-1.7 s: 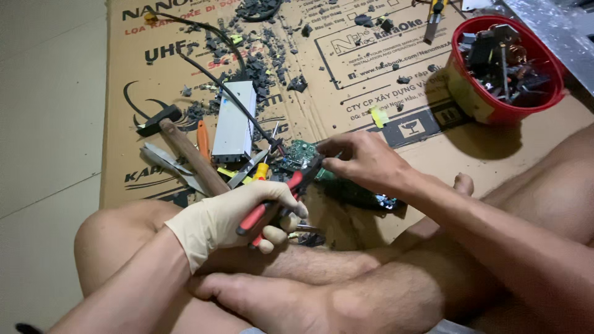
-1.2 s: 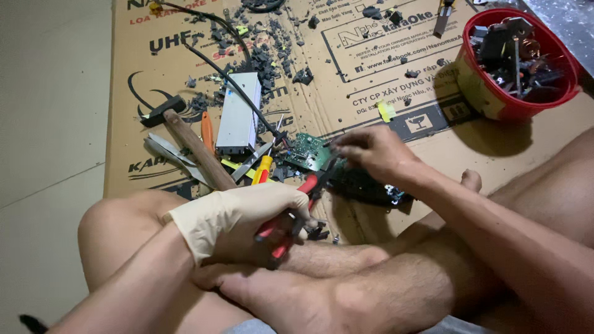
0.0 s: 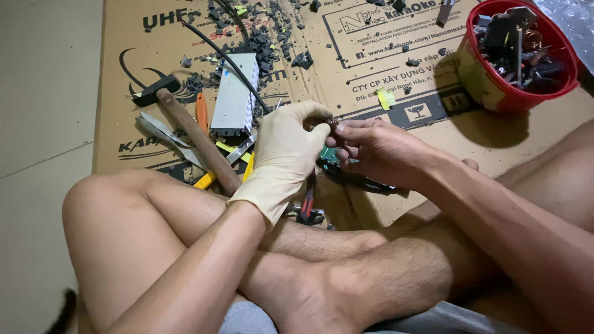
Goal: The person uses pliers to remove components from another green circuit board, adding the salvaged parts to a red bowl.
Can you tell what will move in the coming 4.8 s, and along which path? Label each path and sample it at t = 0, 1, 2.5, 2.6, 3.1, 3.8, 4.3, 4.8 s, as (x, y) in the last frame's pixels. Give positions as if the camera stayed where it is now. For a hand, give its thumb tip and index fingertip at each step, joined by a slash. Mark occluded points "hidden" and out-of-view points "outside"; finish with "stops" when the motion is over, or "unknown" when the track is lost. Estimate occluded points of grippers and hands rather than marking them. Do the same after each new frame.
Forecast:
small copper coil: (334, 122) (327, 136) (326, 134) (328, 133) (329, 132) (321, 129) (323, 140) (329, 140)
left hand: (324, 129)/(336, 120) (324, 136)/(327, 135) (319, 143)/(322, 139) (319, 144)/(319, 138) (332, 140)/(325, 137) (318, 135)/(320, 133) (318, 144)/(321, 141) (318, 142)/(316, 142)
right hand: (334, 128)/(324, 132) (329, 139)/(327, 146) (329, 123)/(319, 137) (333, 121)/(321, 135) (328, 129)/(320, 142) (325, 127)/(316, 131) (323, 151)/(324, 141) (329, 152)/(326, 142)

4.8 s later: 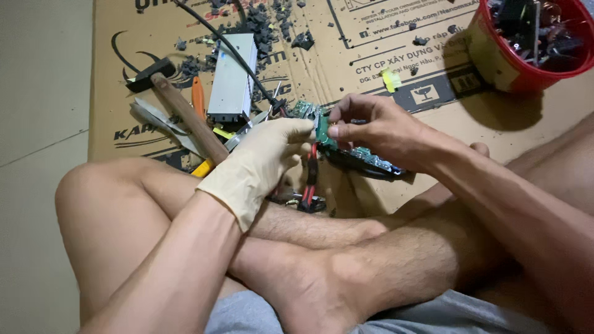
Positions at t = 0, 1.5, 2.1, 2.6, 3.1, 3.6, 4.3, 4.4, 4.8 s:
red and black pliers: (312, 158) (312, 158) (312, 158) (312, 158) (312, 158) (312, 158) (312, 158) (307, 153) (295, 153)
green circuit board with cables: (343, 148) (343, 148) (343, 148) (343, 148) (343, 148) (343, 148) (357, 133) (351, 136) (352, 138)
small copper coil: (331, 123) (328, 107) (327, 109) (326, 114) (326, 118) hidden hidden hidden hidden
left hand: (319, 126)/(317, 126) (320, 112)/(322, 105) (320, 108)/(321, 102) (320, 112)/(322, 112) (317, 113)/(321, 116) (324, 112)/(328, 114) (278, 148)/(272, 149) (289, 156)/(274, 157) (302, 170)/(275, 157)
right hand: (331, 136)/(328, 126) (334, 110)/(329, 108) (333, 109)/(328, 108) (331, 113)/(328, 113) (329, 116)/(326, 116) (380, 77)/(371, 83) (355, 162)/(369, 120) (356, 171)/(366, 118) (353, 169)/(374, 95)

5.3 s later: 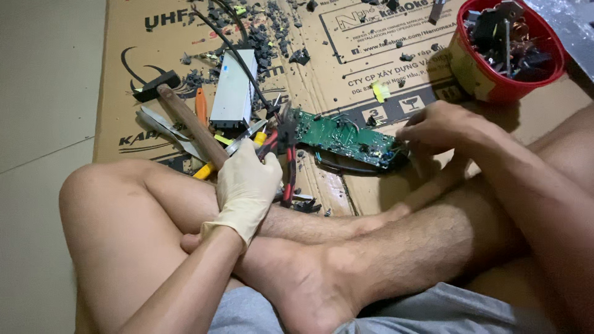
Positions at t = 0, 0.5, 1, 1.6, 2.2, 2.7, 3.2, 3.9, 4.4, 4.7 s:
red and black pliers: (283, 144) (277, 145) (270, 141) (283, 142) (275, 122) (265, 125) stops
green circuit board with cables: (345, 139) (336, 127) (349, 93) (348, 99) (346, 107) (340, 102) (352, 118) (350, 140) (351, 138) (353, 135)
small clear-handled screwdriver: (295, 196) (295, 196) (295, 196) (295, 196) (295, 196) (294, 197) (292, 198) (288, 189) (303, 154) (307, 150)
left hand: (267, 154)/(259, 154) (272, 158)/(263, 157) (259, 150)/(253, 152) (304, 172)/(280, 162) (277, 153)/(270, 141) (301, 179)/(297, 183) (280, 189)/(281, 194) (281, 183)/(286, 188) (309, 164)/(308, 158) (307, 154)/(310, 151)
right hand: (391, 136)/(402, 135) (389, 123)/(405, 124) (355, 129)/(356, 148) (342, 150)/(337, 146) (355, 121)/(355, 125) (341, 112)/(344, 116) (329, 154)/(336, 159) (331, 164)/(336, 126) (319, 161)/(335, 127) (320, 158)/(336, 125)

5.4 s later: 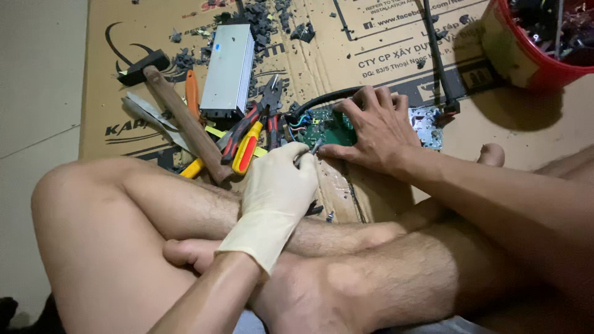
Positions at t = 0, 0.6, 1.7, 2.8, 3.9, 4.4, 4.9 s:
small clear-handled screwdriver: (310, 151) (317, 138) hidden hidden hidden (302, 132) (296, 128)
left hand: (308, 153)/(312, 149) (311, 145)/(318, 150) (313, 154)/(313, 160) (313, 139)/(317, 144) (300, 142)/(313, 149) stops
right hand: (318, 154)/(337, 112) (319, 150)/(338, 111) (324, 148)/(339, 110) (325, 145)/(340, 109) (316, 146)/(339, 109) (318, 147)/(339, 110) (320, 150)/(340, 114)

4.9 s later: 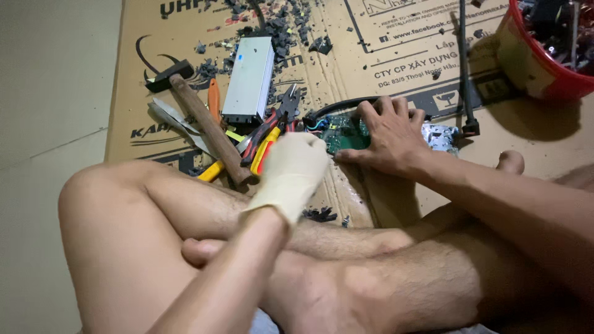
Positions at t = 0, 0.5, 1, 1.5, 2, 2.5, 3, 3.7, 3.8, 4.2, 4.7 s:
small clear-handled screwdriver: (316, 132) (309, 127) (308, 124) (309, 121) (310, 117) hidden hidden hidden (314, 118) hidden hidden
left hand: (319, 144)/(328, 150) (300, 130)/(304, 130) (297, 99)/(296, 105) (312, 129)/(309, 138) (316, 119)/(322, 129) (314, 126)/(318, 135) (306, 128)/(312, 134) (315, 130)/(318, 141) (306, 122)/(315, 132) (287, 136)/(298, 138) (312, 131)/(319, 137)
right hand: (338, 155)/(358, 122) (343, 168)/(360, 127) (332, 158)/(344, 123) stops

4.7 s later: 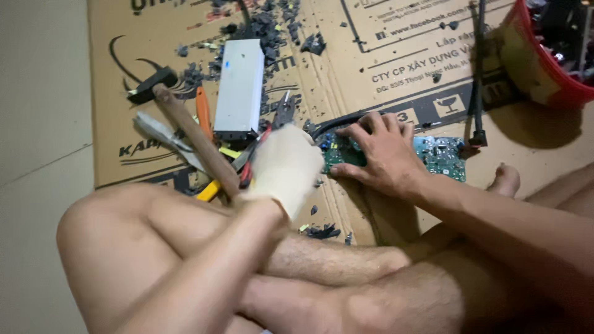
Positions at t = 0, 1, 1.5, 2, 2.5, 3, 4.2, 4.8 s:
small clear-handled screwdriver: hidden hidden (324, 150) (327, 150) (331, 149) (318, 153) (320, 150) (309, 147)
left hand: (312, 151)/(319, 154) (312, 143)/(311, 148) (322, 159)/(323, 165) (324, 126)/(325, 138) (327, 168)/(327, 167) (309, 151)/(313, 160) (311, 154)/(319, 154) (311, 140)/(312, 150)

